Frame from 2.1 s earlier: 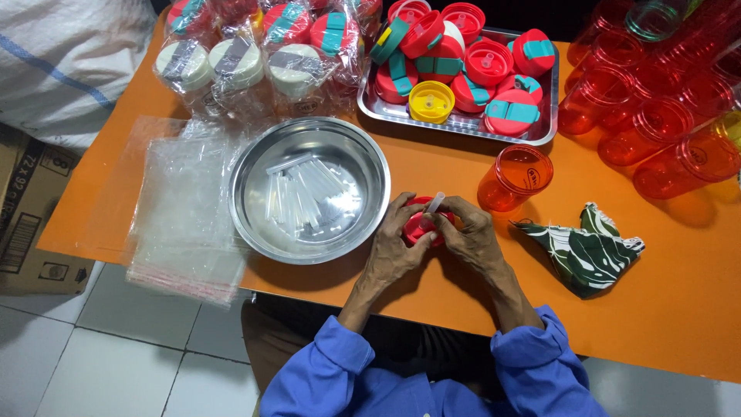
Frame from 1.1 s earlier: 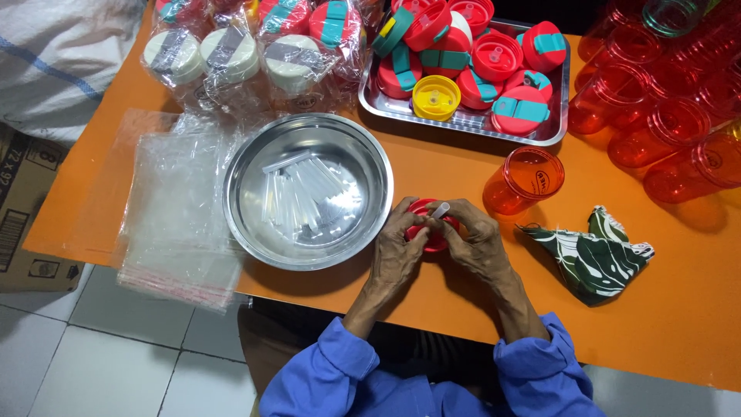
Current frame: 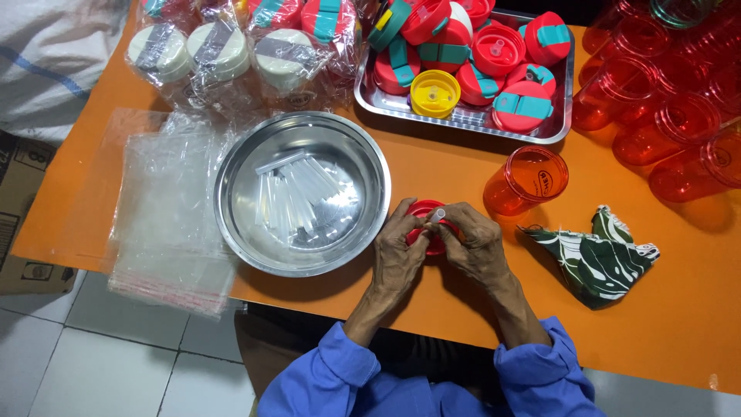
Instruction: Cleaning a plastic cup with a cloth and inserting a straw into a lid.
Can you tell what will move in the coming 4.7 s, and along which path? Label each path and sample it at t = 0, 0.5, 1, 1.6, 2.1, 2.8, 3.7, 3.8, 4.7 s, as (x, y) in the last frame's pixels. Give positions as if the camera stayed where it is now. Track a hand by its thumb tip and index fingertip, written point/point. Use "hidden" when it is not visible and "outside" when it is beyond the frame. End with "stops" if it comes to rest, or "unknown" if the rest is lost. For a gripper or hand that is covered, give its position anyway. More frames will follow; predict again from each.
red lid with teal clip: (430, 227) (429, 225) (429, 226) (431, 226) (429, 229) (434, 228) (436, 227) (437, 229) (442, 251)
translucent plastic straw: (435, 218) (436, 217) (436, 217) (437, 216) (435, 222) (440, 218) (440, 221) (440, 223) (460, 235)
green and white patterned cloth: (600, 259) (600, 259) (600, 259) (600, 259) (600, 259) (600, 259) (600, 259) (600, 259) (558, 266)
left hand: (429, 228)/(433, 220) (428, 227)/(429, 219) (427, 227)/(428, 221) (428, 227)/(428, 221) (449, 240)/(426, 210) (441, 254)/(429, 210) (438, 253)/(418, 197) (440, 256)/(420, 201) (462, 285)/(429, 218)
right hand: (434, 220)/(431, 218) (434, 219)/(433, 217) (433, 220)/(433, 218) (430, 221)/(433, 217) (454, 223)/(437, 205) (433, 220)/(430, 215) (427, 233)/(436, 213) (433, 242)/(445, 219) (571, 301)/(560, 273)

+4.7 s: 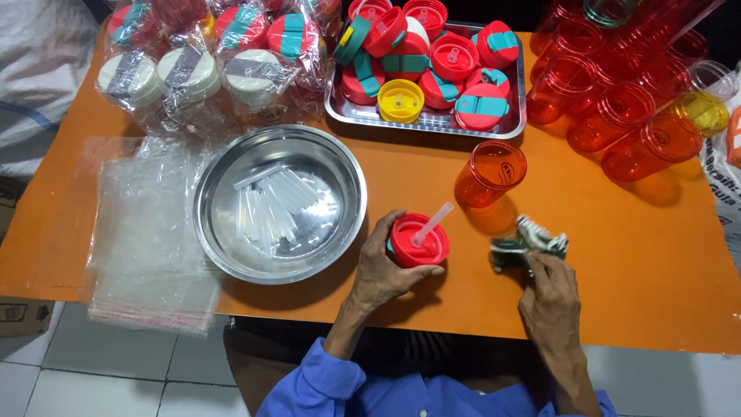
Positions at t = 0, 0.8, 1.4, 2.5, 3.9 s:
red lid with teal clip: (417, 241) (407, 254) (408, 261) (400, 257) (402, 255)
translucent plastic straw: (432, 224) (432, 228) (444, 233) (443, 232) (433, 233)
green and white patterned cloth: (528, 247) (486, 266) (431, 249) (418, 253) (432, 270)
left hand: (439, 270)/(402, 211) (413, 263)/(397, 225) (420, 278)/(396, 230) (412, 264)/(397, 231) (385, 236)/(409, 224)
right hand: (543, 278)/(530, 253) (494, 273)/(500, 269) (466, 262)/(444, 229) (442, 262)/(423, 238) (444, 251)/(429, 258)

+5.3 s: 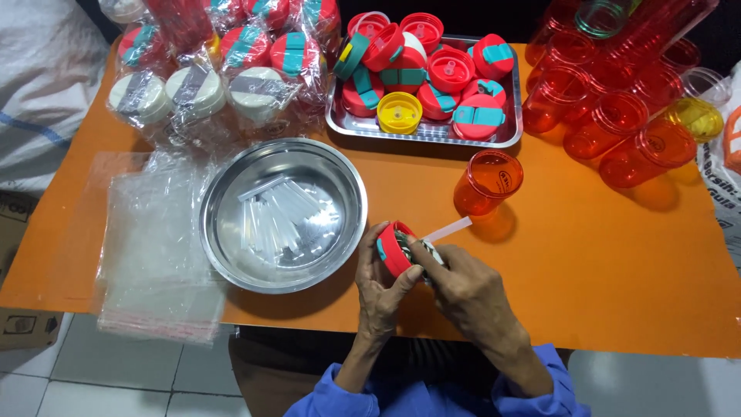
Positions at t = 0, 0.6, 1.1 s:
translucent plastic straw: (443, 232) (424, 245) (444, 241)
green and white patterned cloth: (423, 255) (460, 238) (438, 276)
left hand: (424, 269)/(388, 224) (400, 259)/(392, 227) (398, 250)/(406, 230)
right hand: (436, 269)/(417, 248) (476, 229)/(469, 207) (422, 272)/(427, 255)

